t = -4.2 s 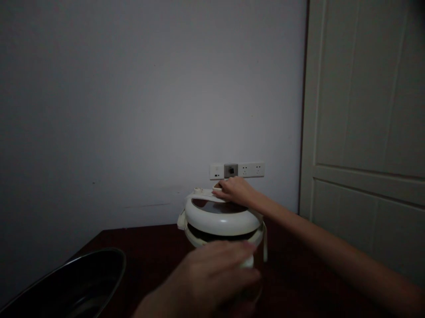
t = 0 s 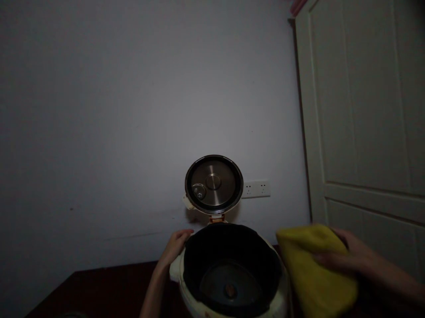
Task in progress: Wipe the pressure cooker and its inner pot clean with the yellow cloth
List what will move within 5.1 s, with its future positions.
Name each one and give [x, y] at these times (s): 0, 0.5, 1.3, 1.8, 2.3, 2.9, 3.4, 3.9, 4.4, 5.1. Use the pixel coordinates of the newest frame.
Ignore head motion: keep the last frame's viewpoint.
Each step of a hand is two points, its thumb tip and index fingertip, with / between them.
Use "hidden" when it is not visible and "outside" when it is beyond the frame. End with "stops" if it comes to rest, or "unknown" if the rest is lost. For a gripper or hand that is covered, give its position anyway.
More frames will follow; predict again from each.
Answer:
yellow cloth with dark backing: [317, 268] [211, 170] [213, 172] [202, 178] [214, 170] [226, 182] [216, 202] [214, 201] [226, 178] [202, 179]
left hand: [190, 234]/[194, 232] [189, 234]/[193, 233] [188, 231]/[192, 230] [189, 192]/[188, 189] stops
right hand: [296, 236]/[287, 226] [209, 178]/[205, 175] [218, 180]/[206, 174] [204, 189]/[195, 186] [216, 178]/[207, 172] [225, 191]/[220, 181] [214, 211]/[211, 207] [219, 208]/[212, 206] [227, 187]/[222, 178] [203, 192]/[194, 184]

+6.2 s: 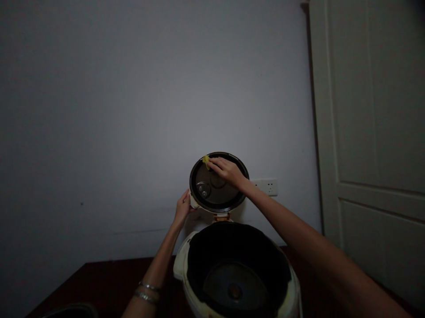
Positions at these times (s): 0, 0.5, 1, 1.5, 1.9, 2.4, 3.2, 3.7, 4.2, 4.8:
yellow cloth with dark backing: [208, 163] [217, 179] [223, 185] [230, 182] [218, 180] [222, 184] [228, 170] [223, 192] [221, 199] [220, 168]
right hand: [216, 170]/[206, 165] [217, 188]/[207, 183] [221, 197]/[212, 186] [227, 195]/[219, 185] [216, 195]/[207, 185] [220, 199]/[211, 188] [221, 182]/[218, 169] [216, 203]/[214, 192] [220, 210]/[215, 204] [214, 181]/[212, 167]

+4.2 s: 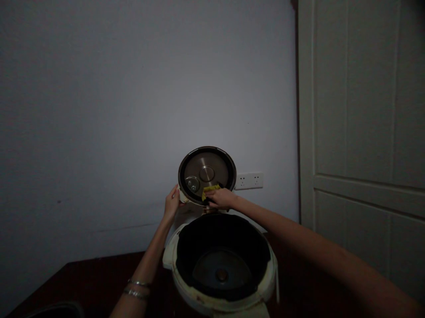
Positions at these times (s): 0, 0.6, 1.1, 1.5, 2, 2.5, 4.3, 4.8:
yellow cloth with dark backing: [211, 193] [209, 162] [198, 179] [210, 181] [210, 184] [200, 163] [205, 177] [196, 183]
right hand: [209, 203]/[205, 197] [204, 175]/[202, 162] [202, 192]/[192, 182] [212, 193]/[202, 186] [212, 197]/[202, 188] [200, 175]/[191, 165] [203, 191]/[196, 179] [198, 195]/[188, 188]

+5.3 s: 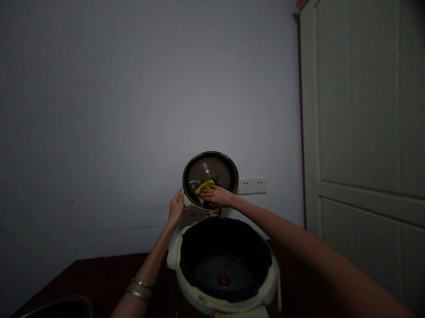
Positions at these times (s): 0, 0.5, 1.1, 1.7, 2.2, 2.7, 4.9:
yellow cloth with dark backing: [205, 190] [220, 174] [200, 176] [206, 175] [216, 171] [217, 188] [209, 195]
right hand: [209, 205]/[201, 201] [219, 187]/[213, 174] [200, 187]/[192, 179] [201, 187]/[196, 176] [213, 183]/[209, 172] [216, 201]/[207, 193] [213, 201]/[206, 203]

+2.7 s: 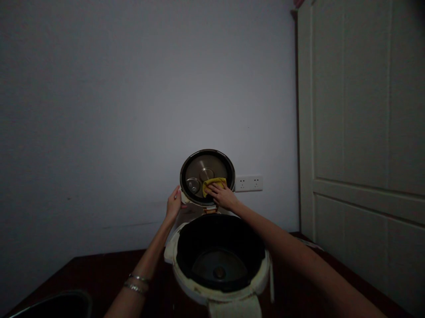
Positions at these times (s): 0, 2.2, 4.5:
yellow cloth with dark backing: [214, 185] [207, 192] [230, 167]
right hand: [214, 198]/[205, 190] [211, 198]/[203, 200] [228, 175]/[228, 178]

